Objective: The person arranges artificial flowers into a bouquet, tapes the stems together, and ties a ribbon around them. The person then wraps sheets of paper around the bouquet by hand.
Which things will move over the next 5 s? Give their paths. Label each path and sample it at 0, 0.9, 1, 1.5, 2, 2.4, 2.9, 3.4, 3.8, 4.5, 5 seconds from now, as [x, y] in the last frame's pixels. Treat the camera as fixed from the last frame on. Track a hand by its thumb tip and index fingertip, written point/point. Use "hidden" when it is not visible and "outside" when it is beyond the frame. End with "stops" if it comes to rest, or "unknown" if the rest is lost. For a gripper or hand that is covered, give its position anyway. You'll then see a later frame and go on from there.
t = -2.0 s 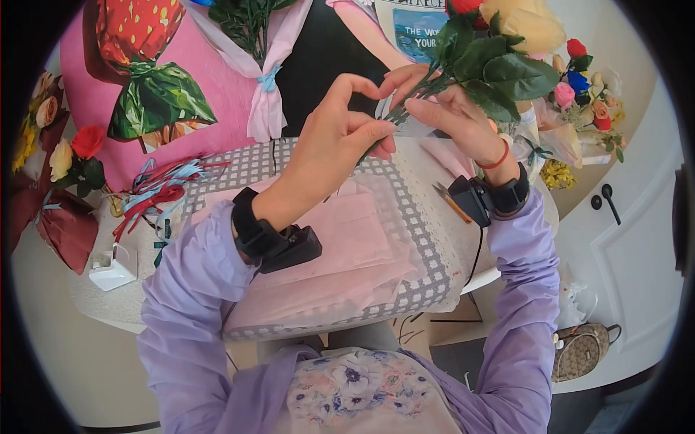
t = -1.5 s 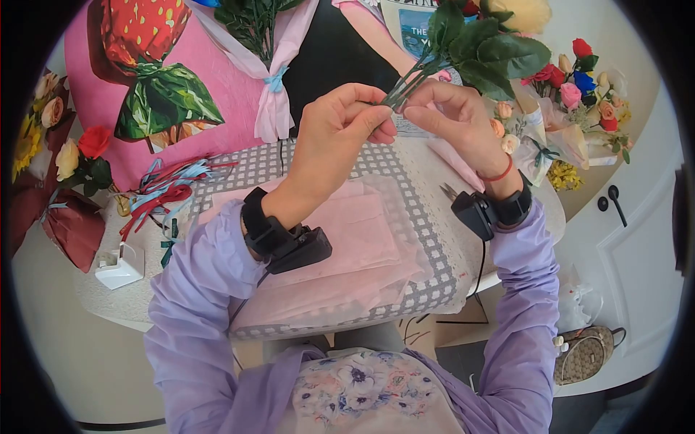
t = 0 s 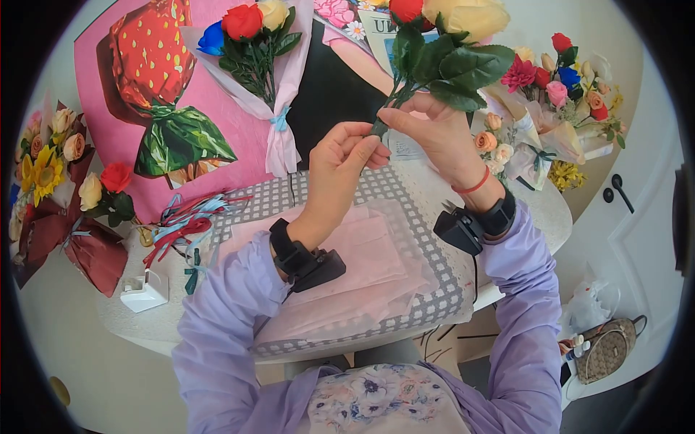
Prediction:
bunch of three artificial roses (red, yellow, pink): [429, 60] [417, 65] [412, 63] [408, 54] [368, 92] [362, 106] [369, 98] [368, 97] [371, 98] [372, 128] [324, 83]
left hand: [370, 137]/[373, 132] [388, 158]/[394, 172] [389, 159]/[396, 173] [388, 167]/[392, 154] [364, 142]/[369, 114] [361, 157]/[360, 125] [366, 159]/[374, 130] [382, 165]/[385, 147] [382, 164]/[385, 146] [370, 171]/[370, 138] [367, 139]/[364, 122]
right hand: [386, 114]/[396, 122] [392, 118]/[395, 125] [391, 117]/[390, 124] [388, 125]/[385, 135] [376, 154]/[376, 148] [372, 168]/[381, 168] [376, 175]/[385, 179] [381, 173]/[379, 179] [381, 173]/[381, 176] [385, 166]/[382, 131] [404, 165]/[389, 148]

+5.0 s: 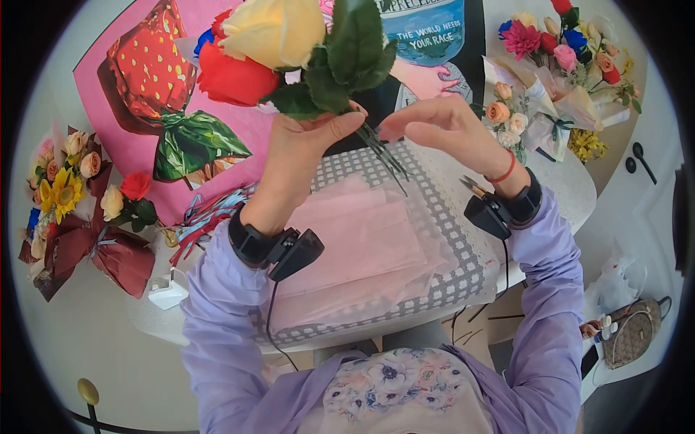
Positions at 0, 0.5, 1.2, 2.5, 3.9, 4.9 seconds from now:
bunch of three artificial roses (red, yellow, pink): [309, 71] [310, 72] [300, 78] [311, 74] [290, 61] [284, 70]
left hand: [360, 119]/[356, 102] [352, 116]/[351, 98] [346, 114]/[348, 104] [351, 123]/[360, 116] [334, 73]/[342, 74] [342, 84]/[342, 74]
right hand: [402, 141]/[387, 125] [398, 137]/[395, 124] [394, 150]/[398, 146] [394, 145]/[377, 145] [388, 111]/[417, 68] [390, 108]/[366, 120]

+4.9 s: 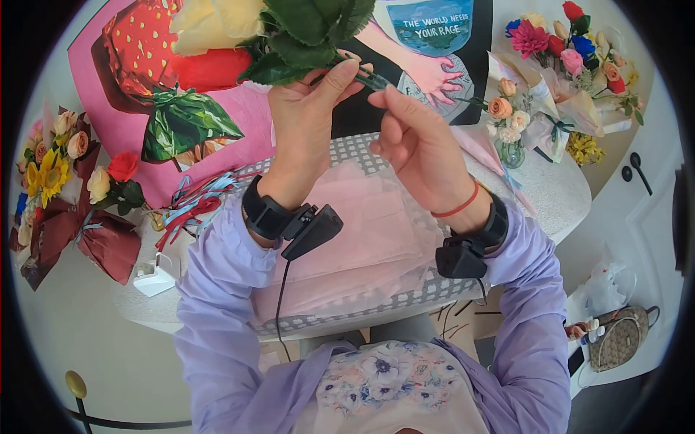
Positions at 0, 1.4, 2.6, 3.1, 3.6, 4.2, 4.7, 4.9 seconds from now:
bunch of three artificial roses (red, yellow, pink): [288, 43] [298, 55] [280, 64] [282, 60] [283, 61] [293, 64] [296, 64] [299, 68]
left hand: [350, 62]/[349, 53] [349, 81]/[358, 77] [376, 98]/[371, 84] [375, 109]/[369, 97] [379, 115]/[371, 104] [384, 125]/[379, 119] [380, 116]/[376, 111] [380, 113]/[376, 108]
right hand: [400, 92]/[373, 102] [410, 124]/[408, 119] [391, 117]/[396, 101] [388, 119]/[396, 93] [398, 115]/[402, 90] [397, 124]/[386, 108] [394, 122]/[384, 123] [389, 127]/[382, 126]

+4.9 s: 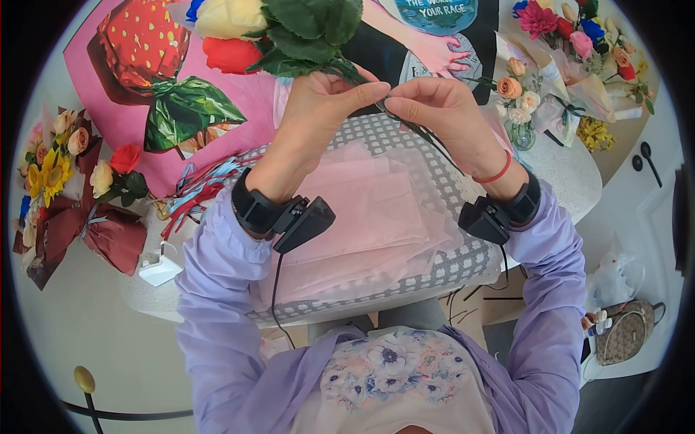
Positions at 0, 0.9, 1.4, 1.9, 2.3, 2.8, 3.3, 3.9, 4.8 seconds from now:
bunch of three artificial roses (red, yellow, pink): [295, 46] [295, 43] [367, 25] [455, 41] [455, 31] [477, 77] [459, 96] [465, 97] [426, 103]
left hand: [383, 88]/[379, 84] [380, 91]/[378, 87] [422, 84]/[416, 68] [462, 114]/[457, 74] [473, 100]/[464, 81] [439, 131]/outside [440, 173]/outside [380, 110]/[401, 10] [350, 87]/[332, 36]
right hand: [393, 103]/[386, 102] [387, 109]/[378, 114] [428, 102]/[411, 104] [483, 101]/[454, 116] [473, 104]/[443, 105] [457, 115]/[445, 82] [446, 124]/[427, 105] [443, 136]/[432, 109] [423, 135]/[413, 119]

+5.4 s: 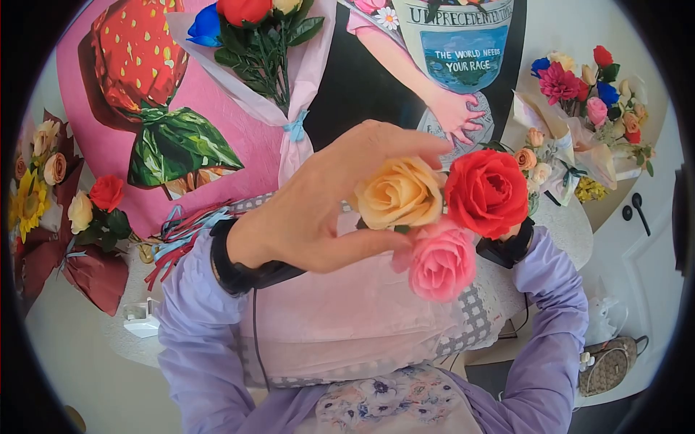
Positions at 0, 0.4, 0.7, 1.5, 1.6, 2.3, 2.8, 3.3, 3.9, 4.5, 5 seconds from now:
bunch of three artificial roses (red, yellow, pink): [440, 212] [424, 190] [418, 174] [404, 163] [403, 157] [436, 106] [514, 51] [550, 87] [506, 99] [499, 77] [496, 78]
rose bouquet in pale pink paper with blue ribbon: [266, 60] [266, 60] [266, 60] [266, 60] [266, 60] [266, 60] [294, 20] hidden hidden [302, 91] [299, 96]
left hand: [400, 260]/[435, 145] [387, 308]/[417, 106] [409, 284]/[437, 117] [406, 224]/[395, 128] [400, 213]/[391, 122] [305, 120]/[308, 121] [335, 111]/[336, 117] unknown
right hand: [451, 218]/[450, 189] [447, 182]/[440, 175] [442, 185]/[436, 175] [445, 190]/[440, 181] [443, 192]/[438, 184] [462, 176]/[458, 173] [496, 110]/[465, 113] [501, 138]/[468, 133] [477, 142]/[459, 129] [455, 133]/[432, 140] [452, 135]/[428, 142]

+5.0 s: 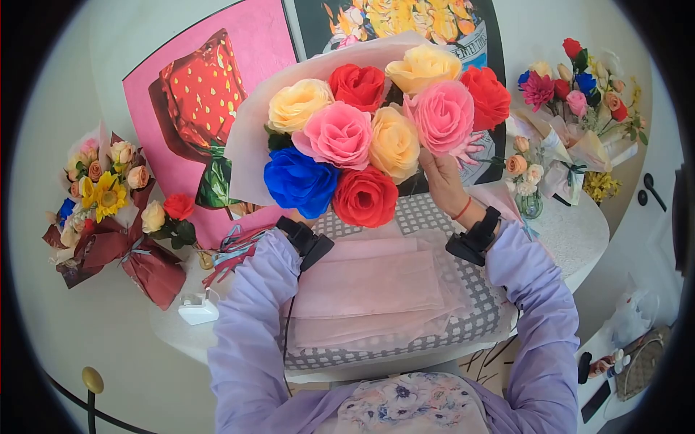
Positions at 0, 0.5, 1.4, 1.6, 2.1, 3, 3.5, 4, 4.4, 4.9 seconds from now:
bunch of three artificial roses (red, yellow, pink): [447, 103] [442, 103] [474, 110] [468, 111] [469, 113] [459, 104] [419, 127] [416, 144] [395, 185] [398, 210]
rose bouquet in pale pink paper with blue ribbon: [331, 139] hidden hidden hidden hidden hidden hidden hidden [285, 142] [256, 129]
right hand: [424, 149]/[412, 157] [429, 147]/[415, 151] [453, 143]/[443, 145] [453, 142]/[444, 143] [452, 142]/[444, 143] [447, 143]/[437, 149] [444, 161]/[444, 177] [442, 172]/[444, 186] [436, 190]/[444, 201] [433, 220]/[440, 224]

